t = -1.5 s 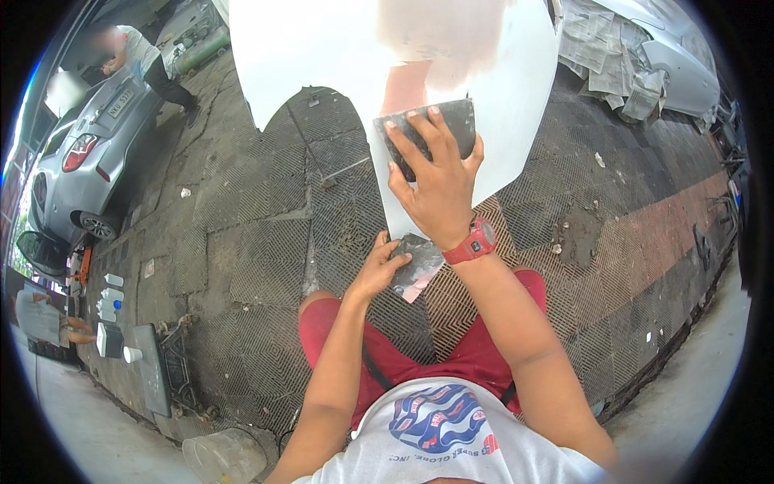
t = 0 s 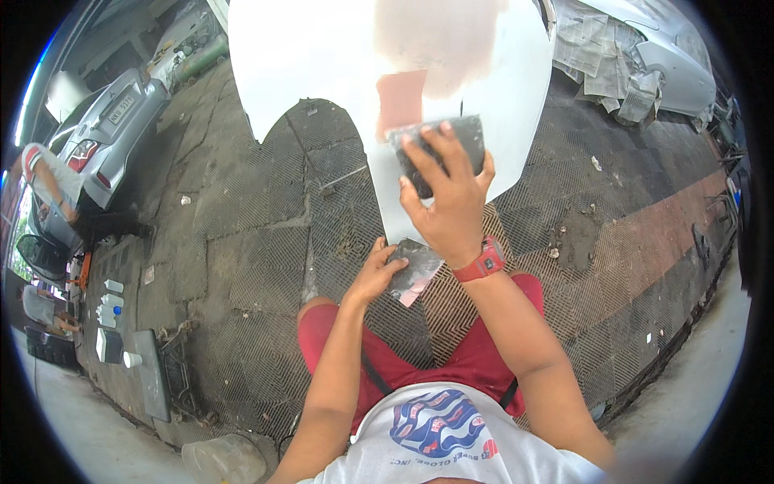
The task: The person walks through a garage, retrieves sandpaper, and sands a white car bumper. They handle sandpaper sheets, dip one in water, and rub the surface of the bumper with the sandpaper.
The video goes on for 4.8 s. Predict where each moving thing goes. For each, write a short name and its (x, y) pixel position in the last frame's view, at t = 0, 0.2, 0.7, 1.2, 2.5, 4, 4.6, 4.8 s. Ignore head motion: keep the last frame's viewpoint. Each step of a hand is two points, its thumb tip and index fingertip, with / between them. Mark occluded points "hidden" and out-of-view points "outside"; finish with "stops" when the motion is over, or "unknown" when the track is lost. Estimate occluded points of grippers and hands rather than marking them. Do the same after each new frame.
metal putty spreader: (438, 154) (448, 115) (427, 146) (440, 114) (429, 113) (418, 307) (443, 285) (483, 250)
metal putty spreader with pink filler: (411, 271) (417, 272) (414, 274) (416, 271) (416, 270) (386, 277) (376, 261) (379, 263)
left hand: (405, 260)/(408, 251) (408, 263)/(411, 253) (407, 265)/(409, 257) (407, 263)/(410, 255) (406, 261)/(407, 252) (376, 278)/(375, 265) (362, 261)/(360, 249) (368, 258)/(369, 243)
right hand: (408, 182)/(405, 147) (414, 139)/(417, 100) (399, 174)/(395, 140) (406, 138)/(406, 101) (395, 139)/(393, 102) (436, 326)/(410, 308) (447, 308)/(416, 297) (485, 263)/(482, 228)

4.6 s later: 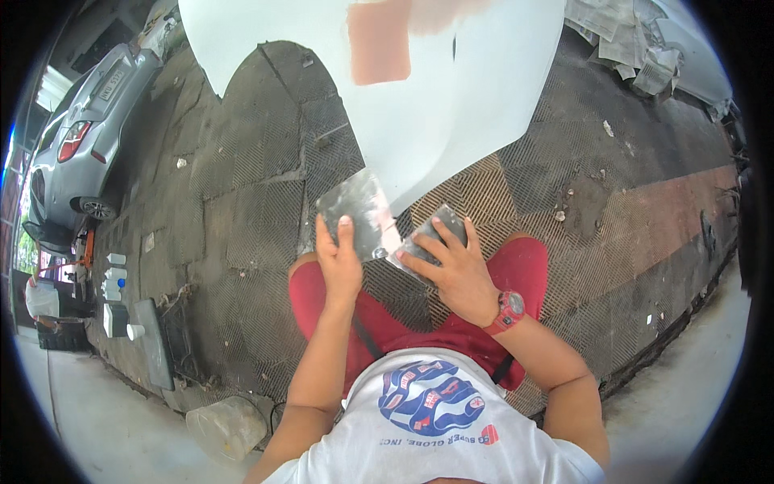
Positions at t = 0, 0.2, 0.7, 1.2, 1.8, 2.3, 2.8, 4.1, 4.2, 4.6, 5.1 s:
metal putty spreader: (433, 243) (478, 206) (437, 76) (429, 88) (425, 49) (410, 73) (434, 75) (413, 38) (408, 49) (410, 105) (411, 39)
metal putty spreader with pink filler: (359, 215) (365, 217) (410, 221) stops
left hand: (343, 216)/(343, 202) (352, 212)/(354, 195) (397, 208)/(405, 201) (390, 211)/(401, 202) (393, 211)/(403, 202) (394, 211)/(406, 206) (395, 207)/(405, 202) stops
right hand: (438, 268)/(403, 255) (480, 220)/(478, 181) (438, 104)/(399, 58) (435, 119)/(392, 78) (433, 79)/(384, 33) (413, 102)/(368, 69) (437, 110)/(397, 58) (417, 69)/(371, 26) (412, 79)/(366, 37) (416, 137)/(375, 104) (417, 72)/(373, 24)

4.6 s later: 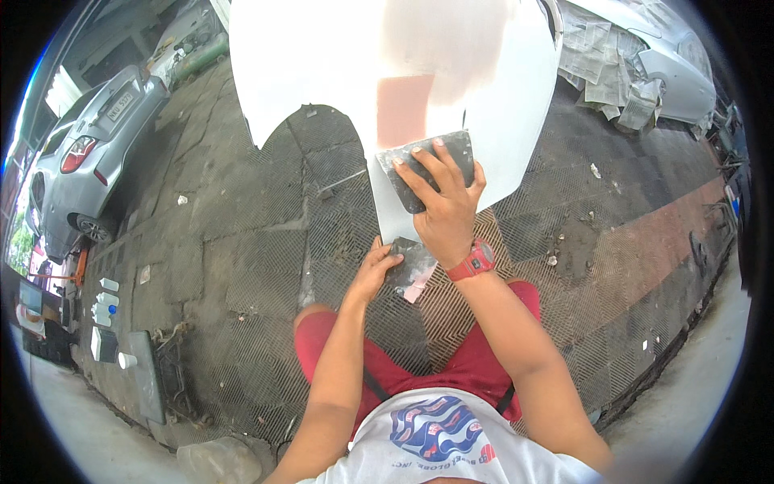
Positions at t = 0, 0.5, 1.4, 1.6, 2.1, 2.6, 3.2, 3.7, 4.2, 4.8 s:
metal putty spreader: (427, 169) (437, 113) (434, 113) (427, 131) (446, 150) (427, 133) (477, 221) (463, 326) (445, 316) (465, 282)
metal putty spreader with pink filler: (410, 269) (414, 272) (413, 272) (415, 274) (416, 272) (415, 274) (413, 274) (397, 309) (375, 301) (403, 318)
left hand: (401, 257)/(409, 252) (403, 260)/(411, 254) (403, 260)/(411, 256) (405, 263)/(413, 259) (405, 261)/(413, 255) (404, 262)/(411, 257) (396, 263)/(398, 247) (392, 302)/(399, 289) (362, 301)/(354, 289) (394, 307)/(395, 293)
right hand: (431, 198)/(397, 168) (439, 142)/(407, 98) (439, 143)/(404, 97) (429, 158)/(398, 120) (445, 179)/(416, 139) (430, 163)/(398, 122) (469, 237)/(470, 207) (466, 317)/(463, 303) (441, 341)/(419, 331) (471, 283)/(471, 274)

